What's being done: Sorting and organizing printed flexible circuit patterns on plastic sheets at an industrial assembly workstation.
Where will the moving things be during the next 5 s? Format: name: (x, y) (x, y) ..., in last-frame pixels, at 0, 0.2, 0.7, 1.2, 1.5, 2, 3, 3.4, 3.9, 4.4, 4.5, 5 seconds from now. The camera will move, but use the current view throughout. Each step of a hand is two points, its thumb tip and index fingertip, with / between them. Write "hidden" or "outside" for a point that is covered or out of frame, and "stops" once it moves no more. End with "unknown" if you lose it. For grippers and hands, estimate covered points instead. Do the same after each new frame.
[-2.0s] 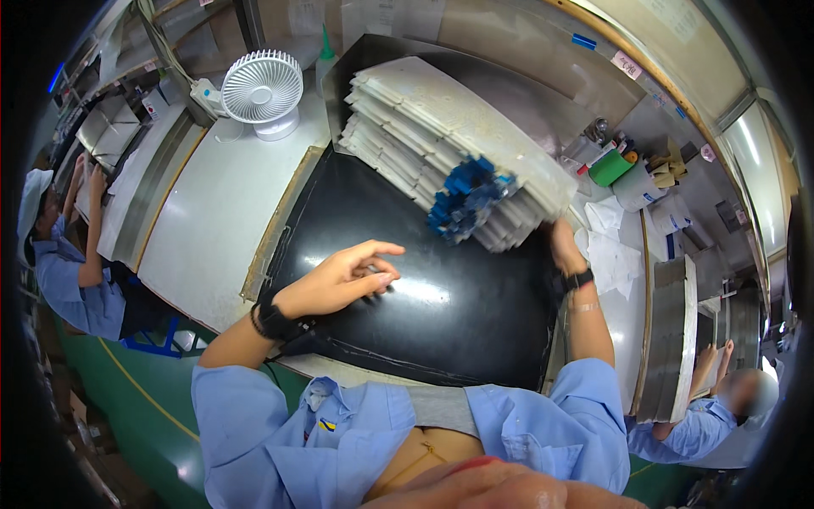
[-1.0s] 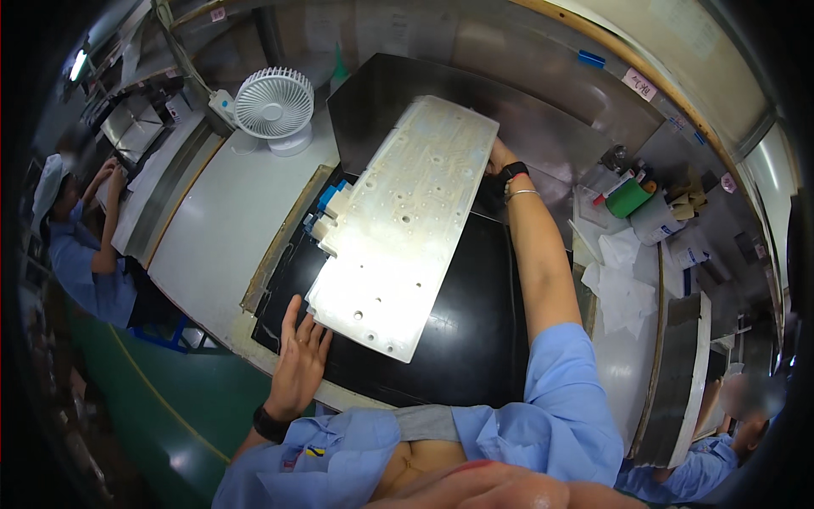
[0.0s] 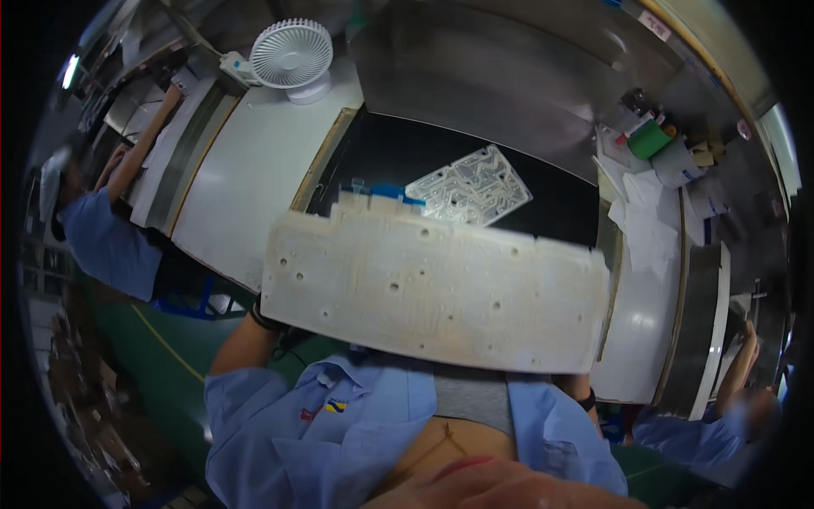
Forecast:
thick stack of circuit sheets with blue tabs: (432, 290) (438, 332) (443, 324) (453, 315) stops
smaller stack of circuit sheets with blue tabs: hidden hidden hidden hidden hidden hidden hidden hidden (448, 333) (450, 347) (452, 358) (459, 350)
clear printed circuit sheet: (455, 197) (455, 197) (443, 210) (432, 209) (438, 210) (442, 210) (422, 278) (446, 332) (452, 330) hidden hidden hidden
left hand: (297, 230)/(336, 235) (322, 249)/(359, 260) (307, 224)/(353, 246) (400, 111)/(406, 99) (392, 74)/(396, 60) (370, 2)/outside (272, 219)/(302, 209) (333, 313)/(323, 260) (326, 274)/(328, 255) (318, 374)/(318, 288) (318, 401)/(307, 335) (310, 378)/(304, 303)
right hand: (587, 319)/(571, 297) (600, 344)/(588, 329) (448, 199)/(424, 151) (463, 212)/(446, 164) (465, 217)/(448, 165) (456, 207)/(451, 161) (616, 286)/(625, 277) (583, 335)/(616, 266) (596, 349)/(612, 288) (593, 383)/(625, 308) (601, 397)/(618, 318) (605, 403)/(619, 338)

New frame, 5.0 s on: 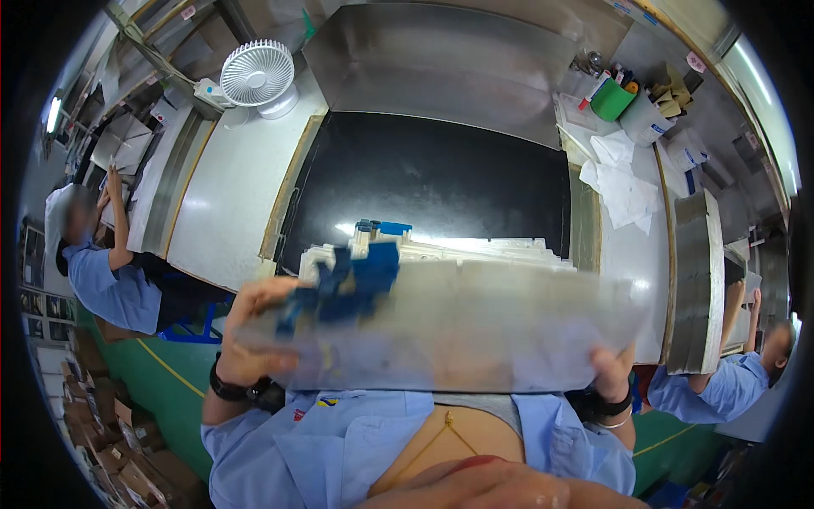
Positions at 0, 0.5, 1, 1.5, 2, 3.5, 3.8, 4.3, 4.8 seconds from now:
smaller stack of circuit sheets with blue tabs: (439, 324) (438, 153) (436, 170) (433, 179) stops
clear printed circuit sheet: hidden (438, 147) (436, 165) (433, 178) (433, 174) (439, 124) (434, 123) (429, 90) (429, 90)
clear printed circuit sheet: hidden hidden hidden hidden hidden hidden hidden (438, 168) (432, 150)
left hand: (295, 360)/(283, 292) (337, 131)/(349, 113) (365, 189)/(366, 122) (271, 109)/(280, 97) (342, 170)/(330, 117) (323, 132)/(328, 120) (317, 134)/(321, 123) (347, 171)/(337, 120) (326, 134)/(330, 107)
right hand: (596, 357)/(602, 293) (558, 141)/(539, 147) (525, 223)/(498, 129) (542, 138)/(538, 115) (534, 160)/(532, 131) (564, 128)/(550, 122) (580, 121)/(548, 120) (549, 137)/(550, 112) (563, 137)/(553, 126)

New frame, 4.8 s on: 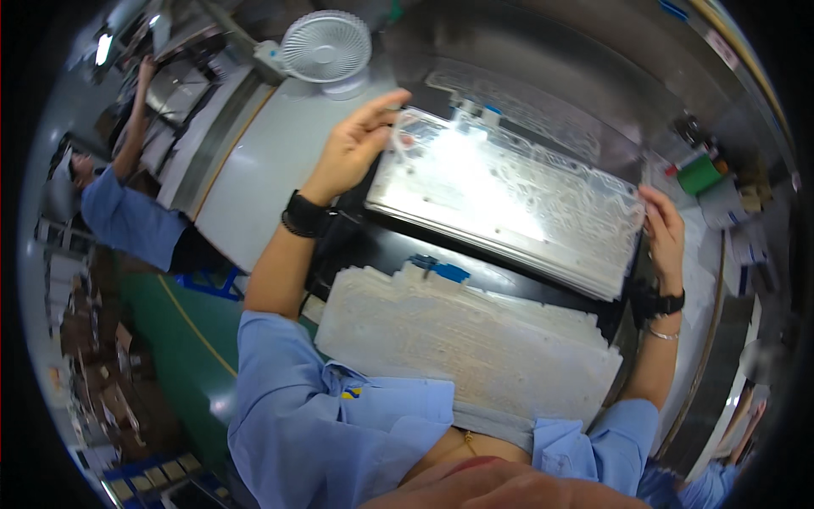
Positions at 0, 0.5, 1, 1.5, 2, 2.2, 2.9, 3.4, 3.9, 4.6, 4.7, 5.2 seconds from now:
clear printed circuit sheet: (511, 185) (512, 157) (535, 123) (521, 116) hidden hidden hidden hidden hidden hidden hidden hidden
clear printed circuit sheet: hidden hidden (509, 203) (504, 190) (520, 154) (513, 156) (515, 145) (524, 112) (524, 112) hidden hidden hidden
clear printed circuit sheet: hidden hidden hidden hidden hidden hidden hidden (511, 204) (508, 186) (517, 159) (513, 156) (526, 116)
left hand: (394, 135)/(405, 103) (393, 131)/(395, 113) (402, 138)/(390, 95) (388, 133)/(393, 113) (399, 132)/(406, 125) (388, 128)/(392, 126) (388, 127)/(392, 127) (400, 155)/(385, 95) (393, 132)/(395, 112) (399, 132)/(406, 123) (391, 129)/(397, 121) (402, 160)/(403, 115)
right hand: (650, 206)/(642, 189) (642, 201)/(634, 185) (638, 203)/(635, 179) (637, 204)/(636, 184) (636, 214)/(632, 193) (642, 203)/(626, 189) (632, 159)/(617, 149) (633, 177)/(627, 160) (630, 209)/(631, 188) (638, 207)/(635, 184) (641, 202)/(634, 182) (635, 202)/(636, 176)

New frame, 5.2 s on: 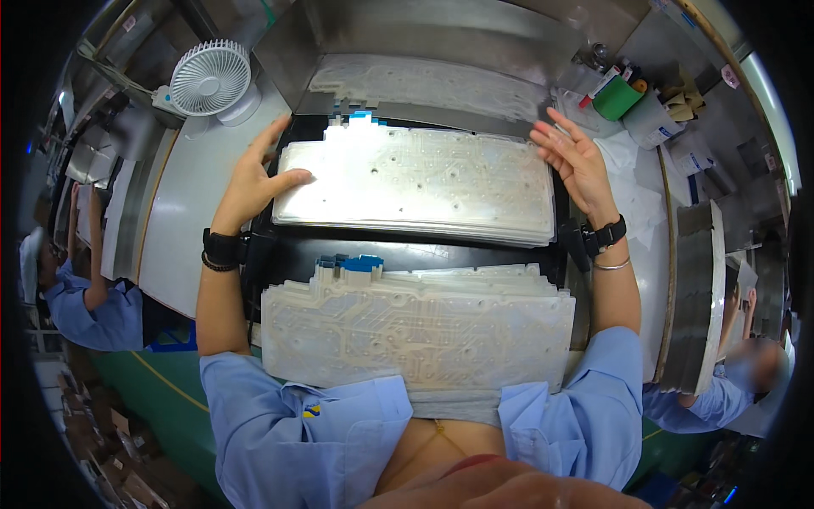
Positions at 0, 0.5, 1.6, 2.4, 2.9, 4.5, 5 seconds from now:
clear printed circuit sheet: (416, 178) (404, 169) (414, 131) (401, 88) (401, 88) hidden hidden
clear printed circuit sheet: hidden hidden hidden (404, 171) (406, 162) (400, 90) hidden
clear printed circuit sheet: hidden hidden hidden hidden hidden (413, 158) (404, 125)
left hand: (297, 167)/(290, 123) (274, 136)/(277, 117) (274, 141)/(280, 131) (285, 146)/(281, 134) (285, 149)/(295, 129) (281, 145)/(288, 123) (268, 138)/(270, 127)
right hand: (548, 140)/(545, 115) (553, 143)/(547, 127) (567, 137)/(544, 124) (540, 148)/(537, 134) (558, 152)/(547, 142) (565, 147)/(555, 139) (559, 137)/(541, 124)

